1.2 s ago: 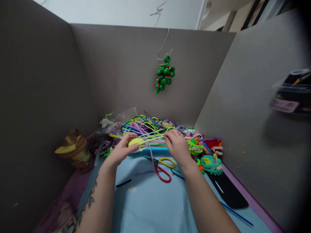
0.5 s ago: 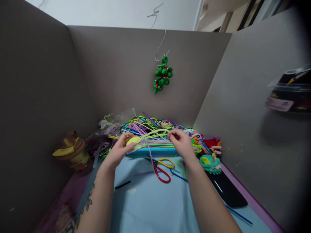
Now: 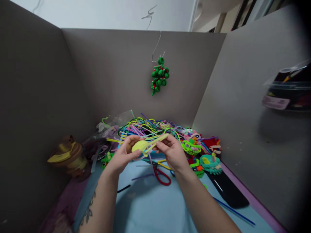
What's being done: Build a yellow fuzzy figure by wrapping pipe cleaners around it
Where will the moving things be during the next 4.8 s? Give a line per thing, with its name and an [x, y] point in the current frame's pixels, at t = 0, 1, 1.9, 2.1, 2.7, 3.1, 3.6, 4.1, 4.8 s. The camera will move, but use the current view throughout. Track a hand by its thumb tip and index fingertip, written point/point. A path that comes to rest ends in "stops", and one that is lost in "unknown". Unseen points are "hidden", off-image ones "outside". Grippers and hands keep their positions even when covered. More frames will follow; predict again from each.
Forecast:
yellow fuzzy pipe cleaner figure: [140, 147] [142, 145] [148, 141] [147, 141] [165, 132] [165, 131] [150, 154] [143, 141] [144, 143]
left hand: [141, 151]/[139, 139] [146, 152]/[142, 139] [148, 148]/[144, 144] [148, 149]/[144, 144] [141, 149]/[139, 146] [129, 150]/[130, 141] [153, 161]/[153, 142] [144, 142]/[139, 137] [146, 143]/[145, 140]
right hand: [156, 142]/[158, 142] [149, 152]/[151, 148] [150, 145]/[154, 143] [147, 149]/[152, 143] [168, 134]/[175, 132] [168, 135]/[174, 133] [156, 157]/[158, 151] [153, 142]/[155, 139] [151, 145]/[152, 143]

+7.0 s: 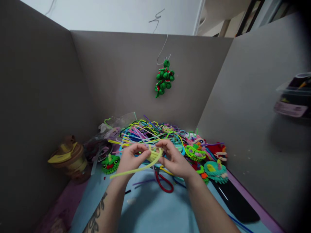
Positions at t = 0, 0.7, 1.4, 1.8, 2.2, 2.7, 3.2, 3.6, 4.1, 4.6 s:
yellow fuzzy pipe cleaner figure: [154, 155] [154, 154] [155, 152] [158, 154] [158, 155] [156, 156] [156, 155] [157, 157] [153, 152] [150, 145]
left hand: [149, 151]/[148, 151] [122, 151]/[128, 150] [148, 148]/[150, 146] [152, 150]/[154, 149] [152, 151]/[153, 150] [153, 153]/[155, 151] [154, 154]/[155, 155] [156, 155]/[157, 157] [150, 151]/[151, 154] [146, 148]/[148, 148]
right hand: [158, 159]/[156, 147] [159, 153]/[157, 148] [156, 155]/[154, 147] [161, 156]/[158, 147] [161, 157]/[159, 149] [161, 157]/[159, 150] [160, 157]/[158, 149] [161, 154]/[159, 151] [157, 153]/[152, 152] [155, 155]/[149, 155]

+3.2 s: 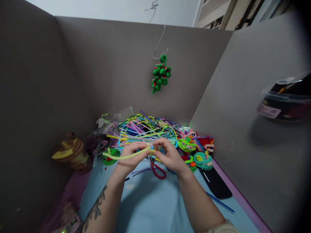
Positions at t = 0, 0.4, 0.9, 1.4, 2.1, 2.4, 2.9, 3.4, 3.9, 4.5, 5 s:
yellow fuzzy pipe cleaner figure: [151, 151] [151, 152] [148, 148] [146, 142] [149, 143] [150, 148] [157, 148] [156, 150] [150, 154] [146, 150] [147, 151]
left hand: [149, 150]/[150, 150] [151, 150]/[152, 152] [146, 146]/[147, 149] [142, 144]/[144, 144] [147, 141]/[147, 142] [153, 147]/[150, 145] [152, 149]/[152, 147] [150, 147]/[145, 149] [142, 150]/[139, 151] [139, 148]/[138, 149] [140, 147]/[139, 147]
right hand: [154, 152]/[153, 146] [156, 149]/[154, 147] [152, 148]/[147, 148] [150, 150]/[144, 151] [155, 142]/[154, 133] [154, 146]/[153, 147] [160, 147]/[158, 148] [162, 146]/[160, 142] [158, 148]/[155, 139] [150, 147]/[153, 151] [152, 147]/[154, 149]

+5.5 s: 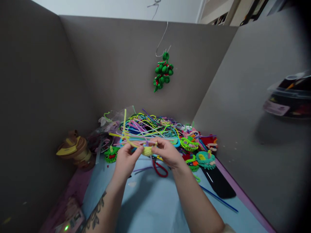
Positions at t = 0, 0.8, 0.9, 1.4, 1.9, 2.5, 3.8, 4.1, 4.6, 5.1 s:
left hand: [143, 146]/[141, 146] [133, 140]/[133, 138] [134, 141]/[133, 137] [130, 141]/[130, 137] [133, 149]/[137, 149] [133, 146]/[138, 145] [141, 147]/[137, 136] [142, 148]/[142, 140] [138, 146]/[135, 140] [139, 146]/[139, 141]

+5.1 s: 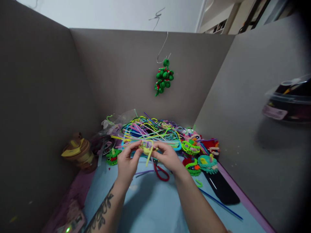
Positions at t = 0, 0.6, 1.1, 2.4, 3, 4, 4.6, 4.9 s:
left hand: [141, 149]/[141, 143] [156, 167]/[163, 164] [139, 147]/[128, 135] [143, 154]/[134, 151] [144, 152]/[145, 151] [146, 148]/[145, 155] [148, 150]/[147, 152] [147, 149]/[146, 151]

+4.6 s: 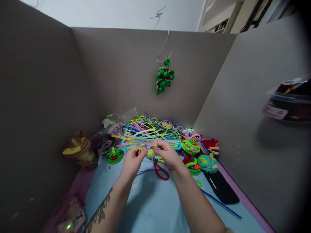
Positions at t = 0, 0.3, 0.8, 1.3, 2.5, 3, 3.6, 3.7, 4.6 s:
yellow fuzzy pipe cleaner figure: [150, 153] [148, 152] [149, 150] [151, 151] [154, 149] [151, 146] [147, 151] stops
left hand: [148, 149]/[147, 151] [147, 148]/[146, 150] [140, 143]/[138, 150] [140, 144]/[138, 146] [128, 144]/[131, 142] [134, 148]/[134, 147] [141, 145]/[138, 145] [142, 146]/[138, 146] [138, 147]/[136, 143]
right hand: [152, 148]/[154, 151] [149, 150]/[149, 148] [152, 147]/[152, 148] [157, 148]/[157, 147] [158, 146]/[161, 146] [155, 144]/[156, 145] [151, 149]/[153, 148] [150, 149]/[151, 149] [146, 152]/[144, 149]

